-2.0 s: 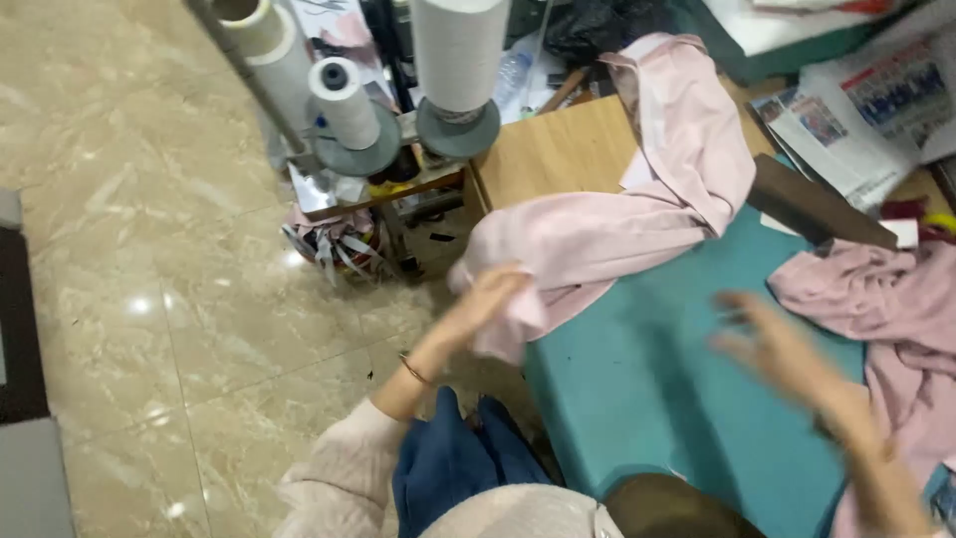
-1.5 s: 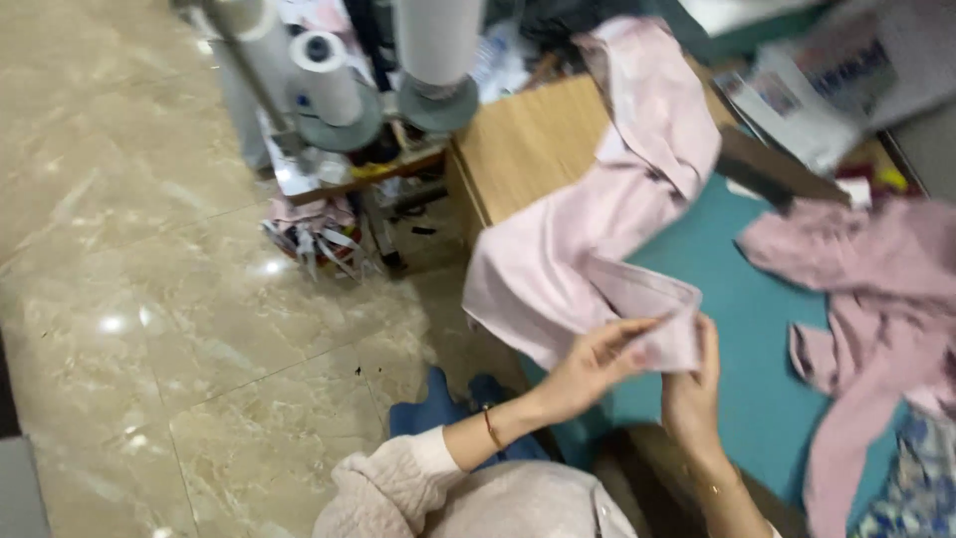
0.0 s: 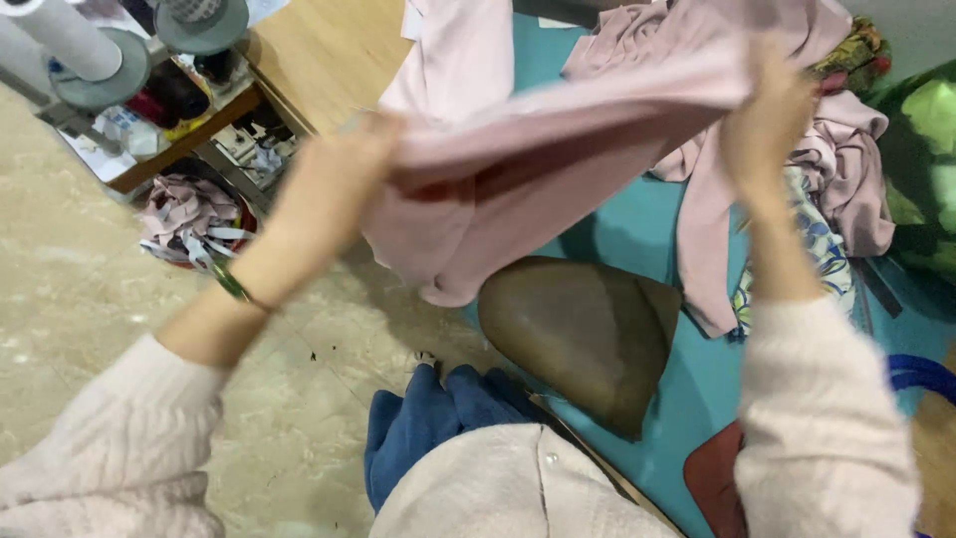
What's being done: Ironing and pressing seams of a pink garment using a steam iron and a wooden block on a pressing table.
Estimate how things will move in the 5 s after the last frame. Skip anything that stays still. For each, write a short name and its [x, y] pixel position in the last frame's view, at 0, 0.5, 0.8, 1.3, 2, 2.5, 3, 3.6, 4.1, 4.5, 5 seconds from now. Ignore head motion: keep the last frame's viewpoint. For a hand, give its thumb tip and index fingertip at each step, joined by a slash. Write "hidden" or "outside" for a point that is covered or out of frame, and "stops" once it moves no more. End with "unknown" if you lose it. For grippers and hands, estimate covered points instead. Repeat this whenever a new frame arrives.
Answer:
light pink garment with white waistband: [508, 157] [467, 159] [503, 226] [543, 208] [538, 197] [534, 190] [531, 193] [528, 194] [502, 202] [509, 202] [524, 201]
steam iron with red handle and blue hose: [847, 501] [847, 501] [847, 501] [847, 501] [847, 501] [819, 498] [767, 475] [664, 341] [672, 372] [616, 308] [630, 312]
left hand: [366, 160]/[401, 131] [339, 327]/[354, 319] [563, 436]/[559, 435] [627, 424]/[636, 418] [525, 247]/[512, 247] [577, 354]/[595, 310] [596, 397]/[607, 339] [531, 313]/[531, 269] [490, 294]/[482, 300] [485, 289]/[480, 291] [540, 306]/[536, 275]
right hand: [773, 106]/[742, 52] [823, 75]/[796, 43] [723, 236]/[718, 234] [661, 337]/[665, 312] [628, 397]/[649, 369] [823, 480]/[862, 469] [786, 487]/[806, 451] [618, 351]/[647, 336] [649, 386]/[682, 376] [573, 316]/[604, 298] [588, 314]/[619, 294]

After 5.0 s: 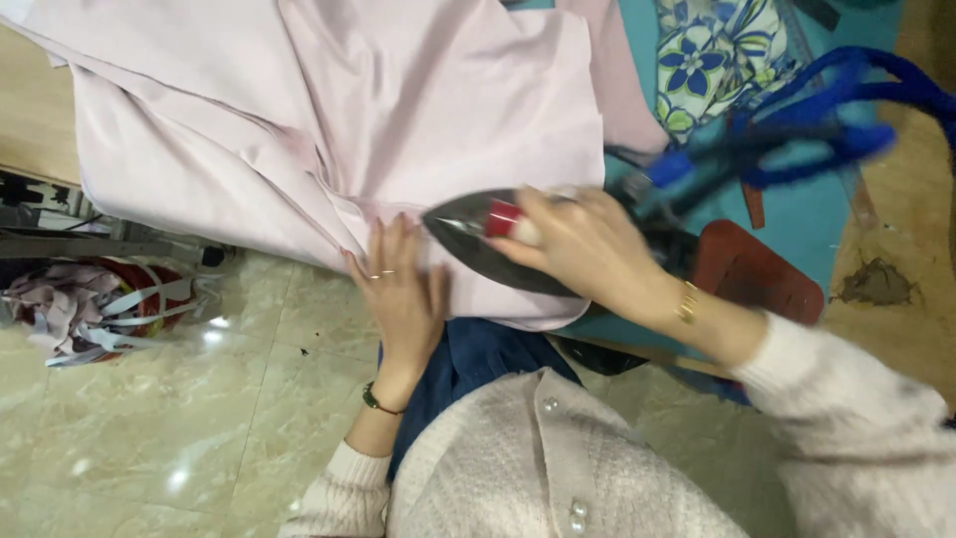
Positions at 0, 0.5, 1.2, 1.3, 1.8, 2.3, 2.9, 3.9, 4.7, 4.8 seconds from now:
light pink garment with white waistband: [351, 149] [344, 157] [351, 140] [348, 135] [365, 133] [357, 176] [413, 187] [417, 186] stops
steam iron with red handle and blue hose: [530, 239] [651, 287] [615, 270] [665, 287] [800, 315] [791, 321] [791, 321] [791, 321] [789, 309] [787, 308]
left hand: [442, 261]/[419, 229] [470, 271]/[446, 222] [479, 293]/[453, 252] [476, 293]/[446, 252] [462, 317]/[457, 313] [413, 317]/[403, 310] [523, 377]/[525, 372] [484, 326]/[479, 270] [539, 336]/[521, 269] [536, 333]/[523, 269]
right hand: [494, 248]/[519, 201] [657, 289]/[678, 264] [611, 285]/[635, 245] [666, 286]/[687, 256] [799, 299]/[832, 305] [594, 201]/[605, 162] [713, 177]/[732, 182] [561, 323]/[562, 294] [796, 299]/[816, 262] [801, 298]/[815, 273]

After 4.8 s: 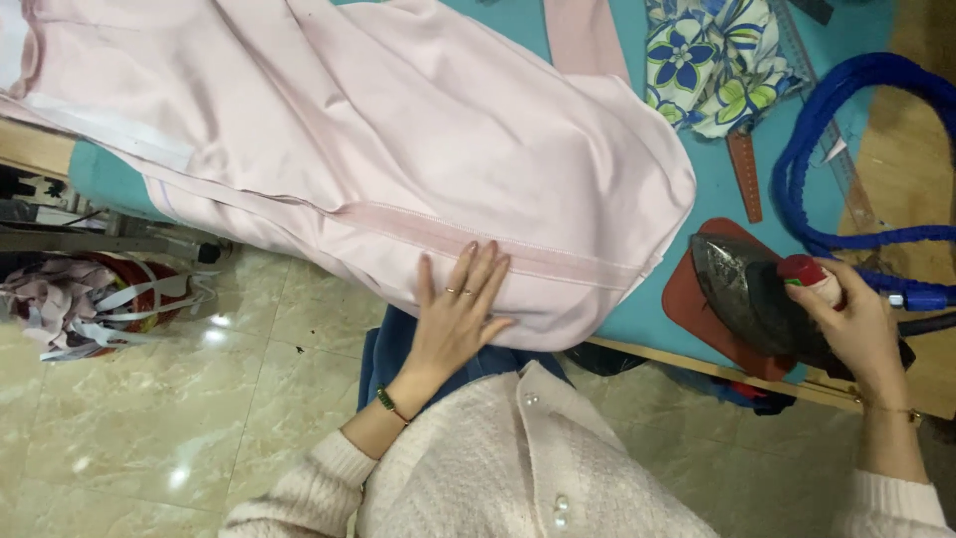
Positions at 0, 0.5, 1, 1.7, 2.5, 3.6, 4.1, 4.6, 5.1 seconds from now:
light pink garment with white waistband: [403, 164] [396, 153] [383, 136] [420, 154] [420, 154] [420, 154] [415, 155] [403, 157] [398, 167]
steam iron with red handle and blue hose: [780, 299] [557, 287] [458, 235] [502, 257] [521, 262] [694, 306] [825, 313] [794, 297] [794, 297]
left hand: [523, 321]/[509, 255] [411, 266]/[382, 217] [320, 238]/[318, 196] [264, 272]/[283, 223] [320, 274]/[321, 221] unknown
right hand: [793, 289]/[808, 264] [530, 303]/[566, 279] [414, 255]/[452, 218] [461, 280]/[504, 245] [481, 283]/[519, 255] [669, 298]/[697, 283] [806, 271]/[831, 272] [588, 181]/[599, 143] [540, 139]/[553, 144]

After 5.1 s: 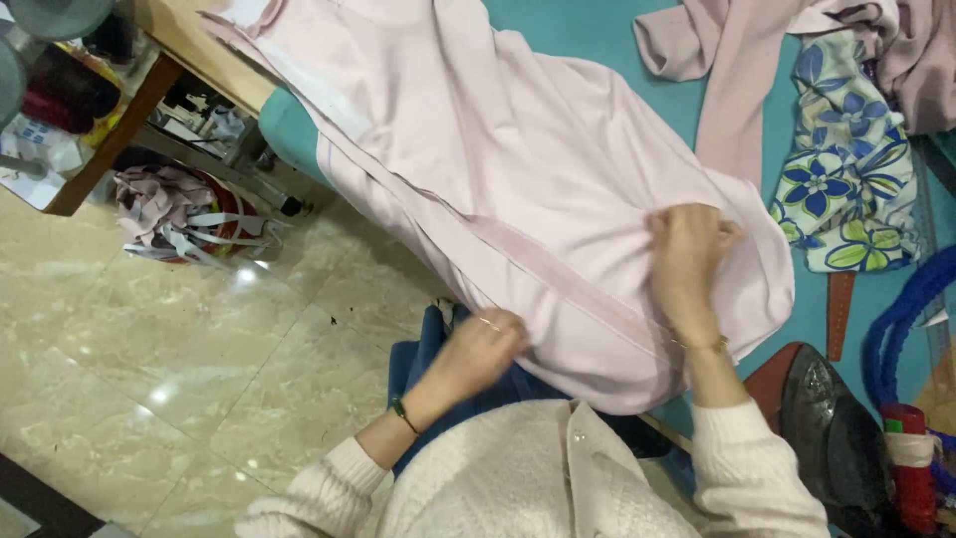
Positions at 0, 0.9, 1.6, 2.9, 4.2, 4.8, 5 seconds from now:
light pink garment with white waistband: [523, 202] [566, 233] [579, 212] [588, 234] [575, 226] [599, 229] [598, 227]
left hand: [527, 341]/[522, 340] [426, 283]/[427, 280] [494, 255]/[467, 242] [438, 257]/[423, 256] [470, 210]/[465, 179] [546, 293]/[540, 234] [529, 275]/[521, 224]
right hand: [656, 220]/[666, 228] [599, 181]/[616, 154] [680, 167]/[713, 125] [704, 339]/[700, 348] [621, 202]/[623, 175] [791, 405]/[848, 395] [882, 434]/[921, 423]

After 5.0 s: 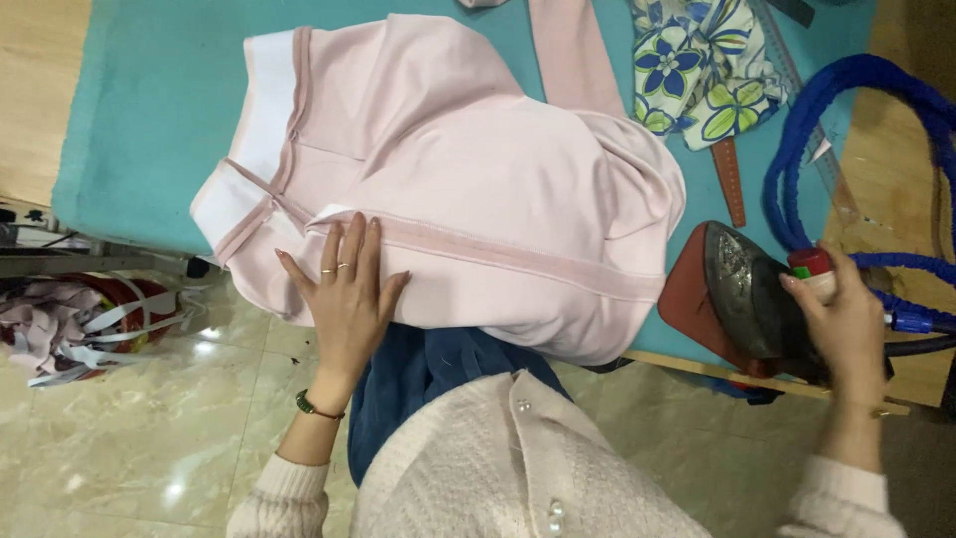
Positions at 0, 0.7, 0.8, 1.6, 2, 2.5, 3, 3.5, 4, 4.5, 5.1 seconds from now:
light pink garment with white waistband: [456, 194] [444, 178] [434, 172] [434, 185] [431, 171] [422, 177] [438, 172] [449, 172] [458, 192] [445, 197] [423, 208]
steam iron with red handle and blue hose: [780, 303] [512, 279] [457, 251] [593, 298] [464, 255] [458, 261] [536, 274] [551, 259] [714, 315] [750, 327] [750, 327]
left hand: [407, 270]/[376, 222] [368, 256]/[348, 214] [356, 252]/[342, 212] [259, 306]/[267, 270] [287, 293]/[295, 254] [302, 284]/[305, 244] [290, 271]/[294, 235] [414, 265]/[406, 222] [477, 289]/[463, 237] [220, 223]/[178, 208] [178, 230]/[187, 240]
right hand: [789, 279]/[818, 256] [496, 290]/[528, 258] [434, 263]/[472, 229] [597, 308]/[630, 284] [430, 265]/[474, 231] [431, 265]/[468, 220] [519, 290]/[557, 262] [520, 287]/[560, 258] [720, 303]/[739, 293] [776, 262]/[820, 235] [515, 324]/[517, 315]

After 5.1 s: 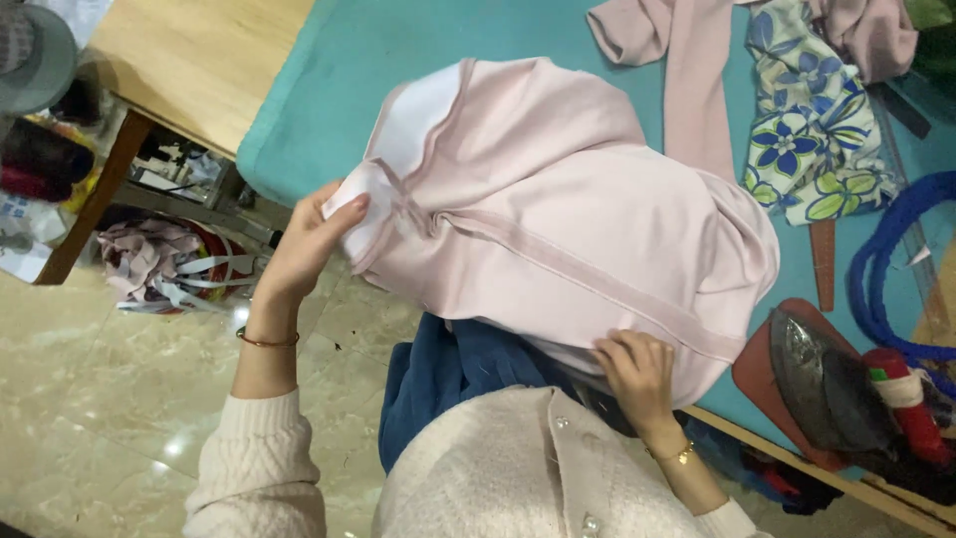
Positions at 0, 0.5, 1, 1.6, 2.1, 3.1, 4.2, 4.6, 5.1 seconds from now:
light pink garment with white waistband: [553, 224] [571, 237] [572, 233] [610, 243] [585, 229] [581, 221] [586, 227] [572, 213] [554, 198]
steam iron with red handle and blue hose: [851, 396] [851, 396] [851, 396] [851, 396] [851, 396] [851, 396] [885, 398] [639, 296] [456, 235]
left hand: [367, 194]/[366, 205] [355, 202]/[402, 206] [384, 214]/[417, 214] [401, 201]/[424, 194] [422, 206]/[440, 193] [508, 282]/[494, 240] [523, 280]/[490, 228] [497, 274]/[464, 224] [406, 241]/[395, 205]
right hand: [596, 351]/[601, 343] [703, 287]/[691, 284] [723, 265]/[718, 266] [893, 279]/[879, 283] [828, 227]/[822, 227] [577, 293]/[574, 245] [906, 381]/[920, 364] [637, 315]/[655, 272] [469, 257]/[503, 226]

